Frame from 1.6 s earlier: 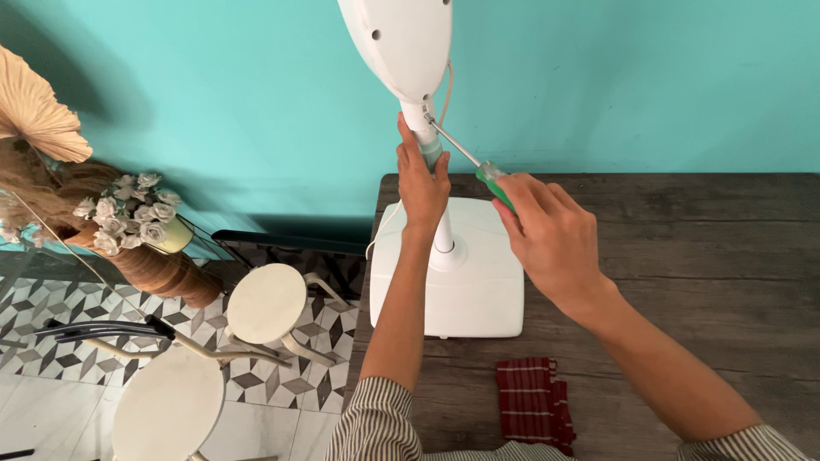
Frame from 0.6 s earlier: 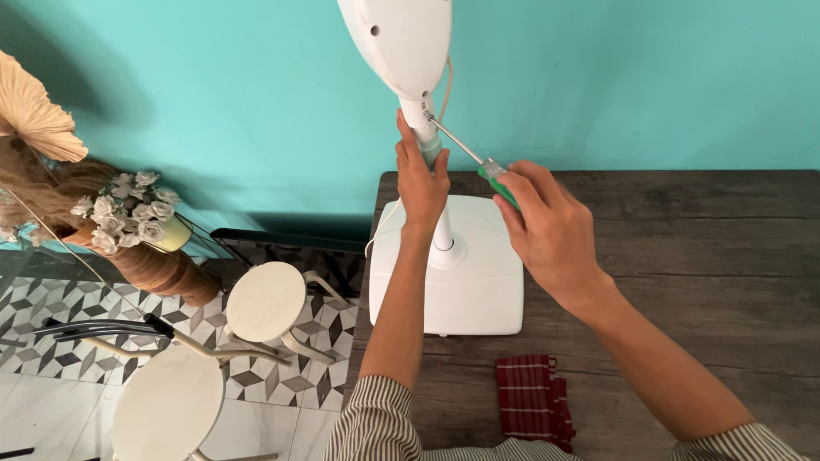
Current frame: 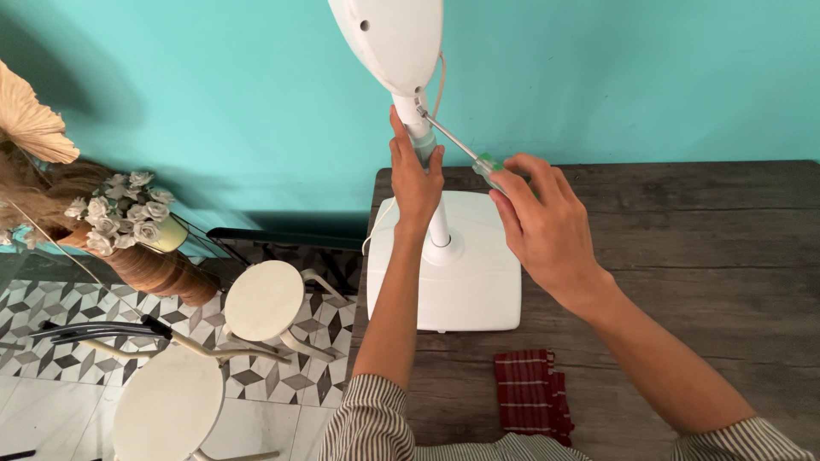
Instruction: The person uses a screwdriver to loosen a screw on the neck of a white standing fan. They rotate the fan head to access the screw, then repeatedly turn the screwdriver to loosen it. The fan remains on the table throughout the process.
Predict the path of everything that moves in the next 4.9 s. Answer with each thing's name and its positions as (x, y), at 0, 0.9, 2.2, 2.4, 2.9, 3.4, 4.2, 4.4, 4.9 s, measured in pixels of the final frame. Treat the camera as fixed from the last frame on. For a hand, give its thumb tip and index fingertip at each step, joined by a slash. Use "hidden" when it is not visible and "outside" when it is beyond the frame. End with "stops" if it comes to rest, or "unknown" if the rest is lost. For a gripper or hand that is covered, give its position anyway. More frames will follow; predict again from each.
green-handled screwdriver: (484, 165) (486, 165) (484, 172) (485, 174) (483, 177) (494, 183) (520, 210) (523, 214) (533, 229)
left hand: (439, 148)/(391, 108) (410, 138)/(389, 118) (420, 111)/(436, 118) (420, 112)/(437, 117) (420, 112)/(437, 116) (418, 111)/(437, 115) (419, 118)/(435, 117) (420, 118)/(438, 113) (430, 122)/(445, 128)
right hand: (494, 196)/(498, 176) (499, 194)/(500, 175) (495, 202)/(496, 186) (493, 204)/(496, 190) (493, 207)/(494, 195) (504, 215)/(506, 200) (525, 239)/(534, 226) (529, 243)/(538, 231) (537, 258)/(548, 245)

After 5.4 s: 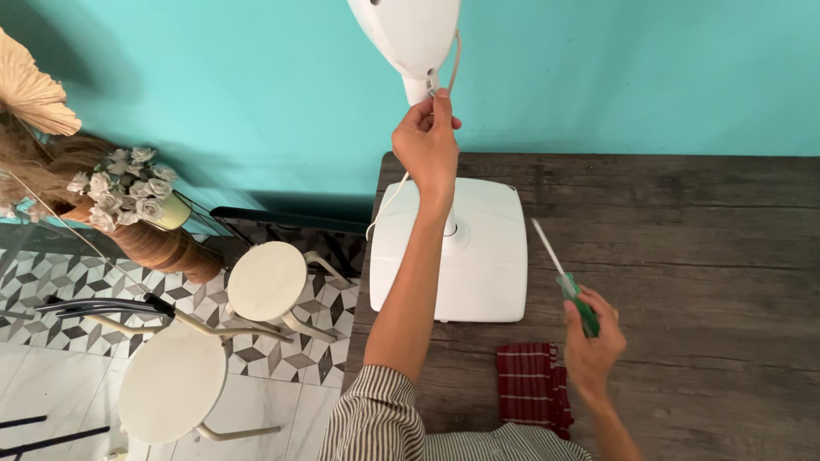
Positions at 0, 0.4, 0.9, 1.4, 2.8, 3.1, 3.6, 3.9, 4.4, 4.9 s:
green-handled screwdriver: (568, 283) (586, 329) (576, 313) (577, 294) (638, 350) (643, 347) (651, 347) (659, 349) (667, 352) (673, 354)
small metal screw: (433, 93) (450, 109) (471, 128) (491, 146) (558, 355) (555, 358) (549, 363) (550, 367) (591, 366) (550, 352)
red checked cloth: (532, 385) (532, 385) (532, 385) (532, 385) (532, 385) (520, 367) (521, 372) (523, 373) (563, 373) (569, 373)
left hand: (443, 91)/(454, 105) (443, 89)/(459, 106) (430, 91)/(451, 97) (486, 152)/(505, 159) (554, 362)/(550, 352) (545, 372)/(553, 366) (539, 368)/(544, 359) (540, 372)/(544, 363) (584, 370)/(586, 363) (546, 359)/(540, 350)
right hand: (568, 306)/(577, 295) (584, 346)/(591, 339) (570, 327)/(575, 319) (572, 312)/(578, 304) (595, 388)/(604, 361) (597, 386)/(606, 360) (601, 386)/(610, 360) (602, 388)/(612, 360) (608, 390)/(617, 363) (615, 393)/(622, 365)

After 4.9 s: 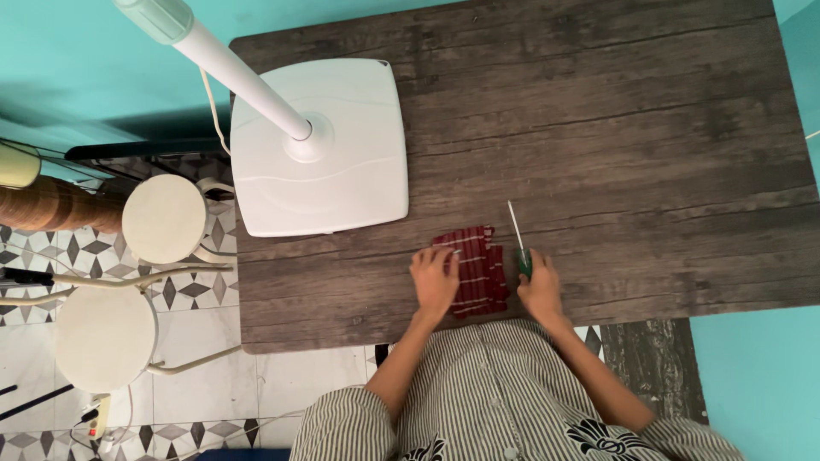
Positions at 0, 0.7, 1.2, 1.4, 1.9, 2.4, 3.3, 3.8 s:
green-handled screwdriver: (524, 255) (507, 259) (503, 260) (504, 260) (504, 260) (468, 269) stops
small metal screw: (456, 252) (420, 271) (411, 266) (410, 266) (408, 268) hidden hidden (386, 295)
left hand: (455, 259)/(450, 251) (417, 276)/(418, 266) (406, 275)/(407, 259) (406, 282)/(405, 260) (408, 273)/(402, 258) (427, 259)/(417, 240) (374, 245)/(353, 217) (350, 228)/(329, 202)
right hand: (525, 276)/(531, 249) (514, 276)/(525, 258) (513, 278)/(523, 257) (515, 278)/(524, 257) (514, 278)/(527, 254) (507, 261)/(521, 232) (401, 240)/(408, 197) (369, 216)/(373, 170)

